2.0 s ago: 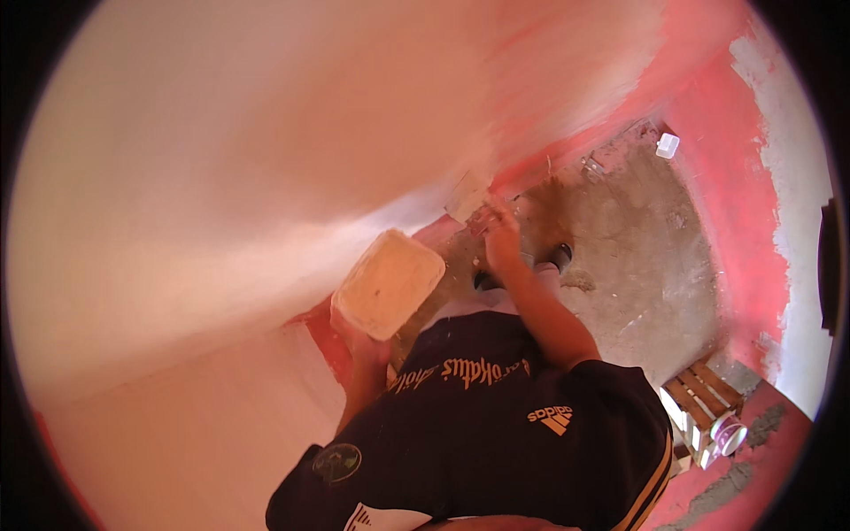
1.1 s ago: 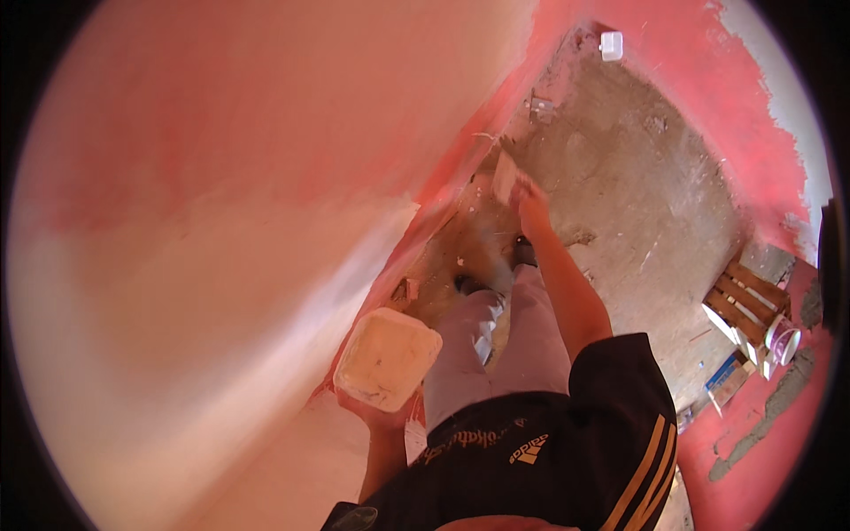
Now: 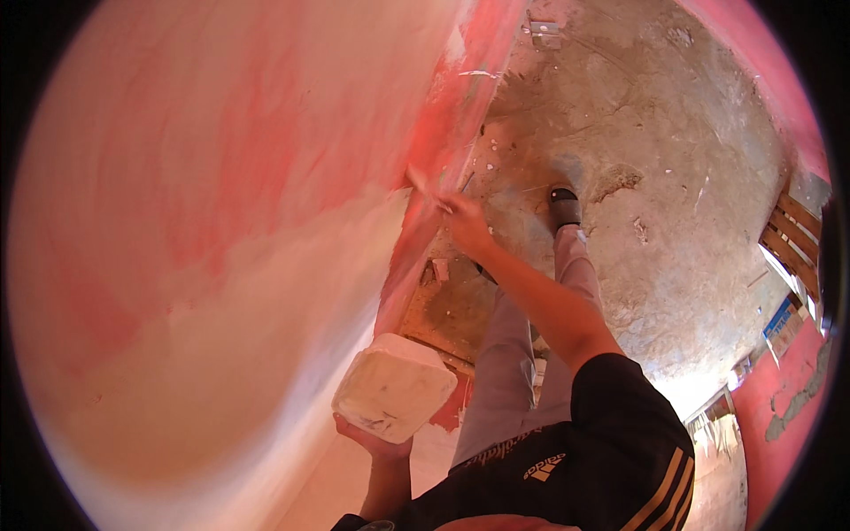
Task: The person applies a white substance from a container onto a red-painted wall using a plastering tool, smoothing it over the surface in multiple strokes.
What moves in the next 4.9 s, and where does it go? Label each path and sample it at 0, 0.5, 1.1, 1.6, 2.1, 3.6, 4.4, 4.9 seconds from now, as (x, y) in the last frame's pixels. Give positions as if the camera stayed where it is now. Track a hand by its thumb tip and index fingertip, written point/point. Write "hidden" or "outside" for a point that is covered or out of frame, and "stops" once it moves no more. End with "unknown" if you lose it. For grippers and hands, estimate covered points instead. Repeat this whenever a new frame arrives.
square white plastic container: (393, 388) (406, 384) (410, 374) (423, 369) (434, 373) (423, 383) (408, 382) (389, 396)
wide paint brush: (426, 189) (450, 101) (444, 128) (461, 58) (464, 31) (502, 35) (482, 11) (516, 45)
left hand: (336, 402)/(358, 368) (338, 405)/(364, 363) (375, 401)/(356, 358) (394, 397)/(361, 354) (416, 393)/(384, 345) (337, 412)/(374, 355) (337, 417)/(366, 365) (328, 418)/(349, 378)
right hand: (446, 200)/(435, 191) (451, 135)/(448, 122) (463, 139)/(456, 129) (473, 77)/(469, 72) (488, 55)/(483, 44) (512, 19)/(505, 22) (477, 41)/(476, 40) (502, 72)/(500, 65)

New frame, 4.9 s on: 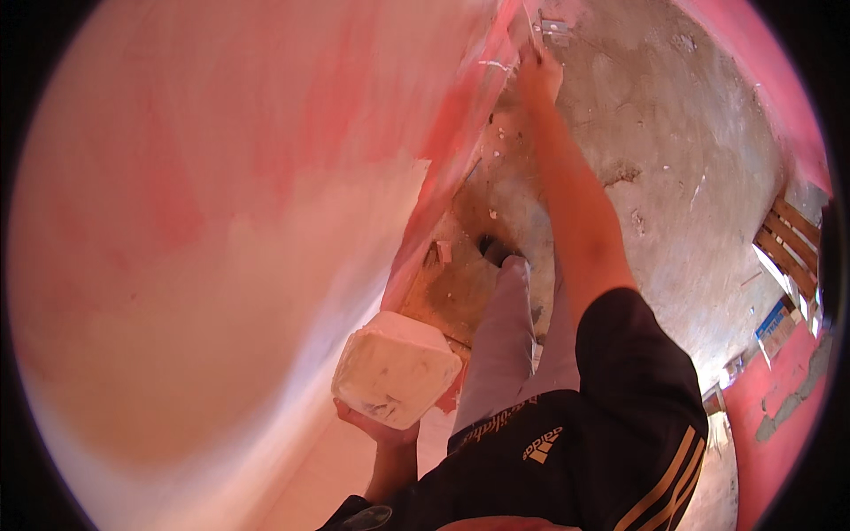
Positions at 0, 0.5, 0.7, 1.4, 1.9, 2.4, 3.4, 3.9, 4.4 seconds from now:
square white plastic container: (396, 370) (374, 376) (384, 379) (426, 340) (438, 372) (395, 390) (409, 368) (421, 382) (395, 400)
wide paint brush: (530, 36) (496, 125) outside (547, 6) (434, 204) outside (445, 154) hidden (474, 104)
left hand: (331, 394)/(354, 351) (322, 393)/(341, 356) (329, 398)/(350, 351) (345, 393)/(365, 317) (326, 422)/(373, 338) (385, 409)/(359, 355) (325, 407)/(357, 337) (328, 447)/(341, 355) (376, 436)/(349, 360)
right hand: (516, 59)/(513, 53) (508, 138)/(502, 132) (556, 13)/(552, 5) (546, 8)/(543, 6) (465, 191)/(451, 182) (509, 5)/outside (467, 159)/(456, 151) outside (497, 101)/(489, 88)

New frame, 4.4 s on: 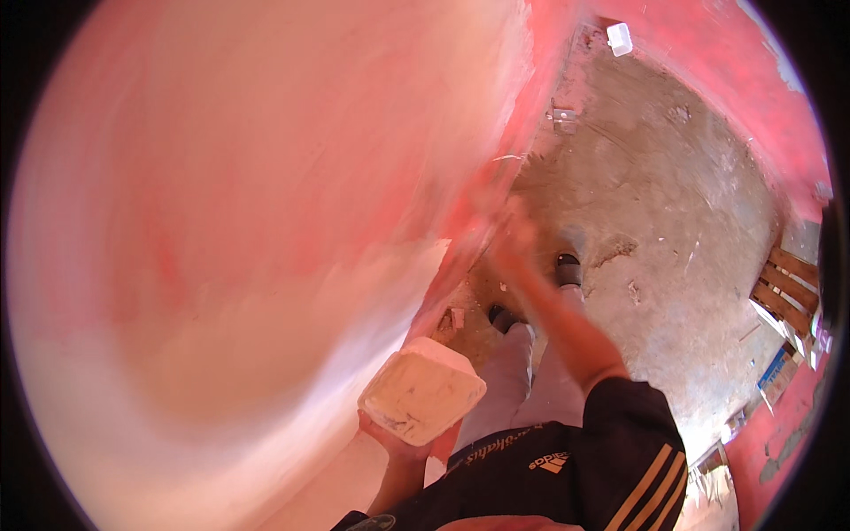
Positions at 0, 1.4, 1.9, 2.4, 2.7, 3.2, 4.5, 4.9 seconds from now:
square white plastic container: (421, 390) (403, 397) (401, 400) (402, 400) (405, 400) (405, 400) (417, 397) (412, 401)
wide paint brush: (486, 206) (402, 260) (462, 117) (521, 223) (485, 184) (525, 152) (482, 184) (497, 157)
left hand: (408, 407)/(392, 367) (354, 408)/(384, 378) (354, 410)/(382, 382) (385, 409)/(374, 386) (354, 409)/(378, 380) (356, 405)/(376, 380) (362, 403)/(389, 377) (356, 408)/(377, 383)
right hand: (502, 204)/(497, 194) (433, 274)/(426, 263) (476, 144)/(472, 133) (525, 227)/(521, 217) (488, 222)/(487, 212) (521, 172)/(518, 164) (486, 219)/(479, 209) (504, 179)/(497, 168)

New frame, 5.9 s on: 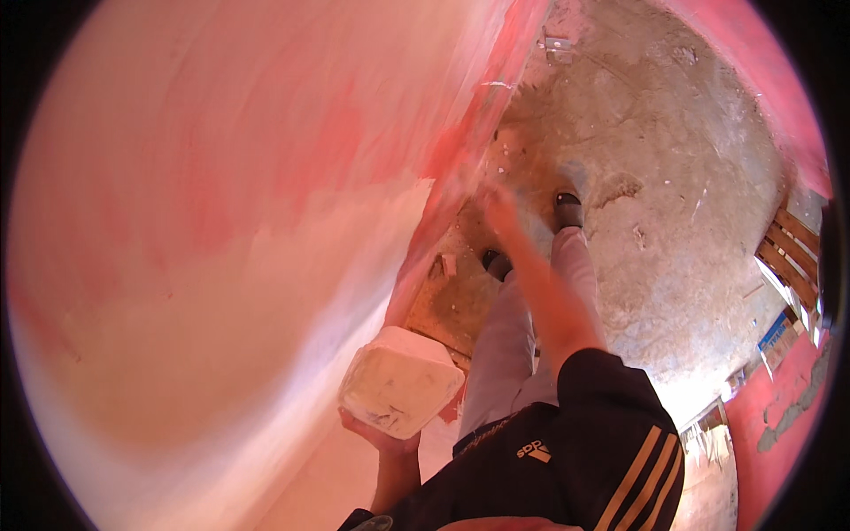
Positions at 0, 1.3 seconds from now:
square white plastic container: (401, 382) (409, 405)
wide paint brush: (481, 186) (499, 92)
left hand: (343, 396)/(361, 357) (348, 424)/(379, 386)
right hand: (486, 194)/(477, 181) (501, 106)/(496, 90)

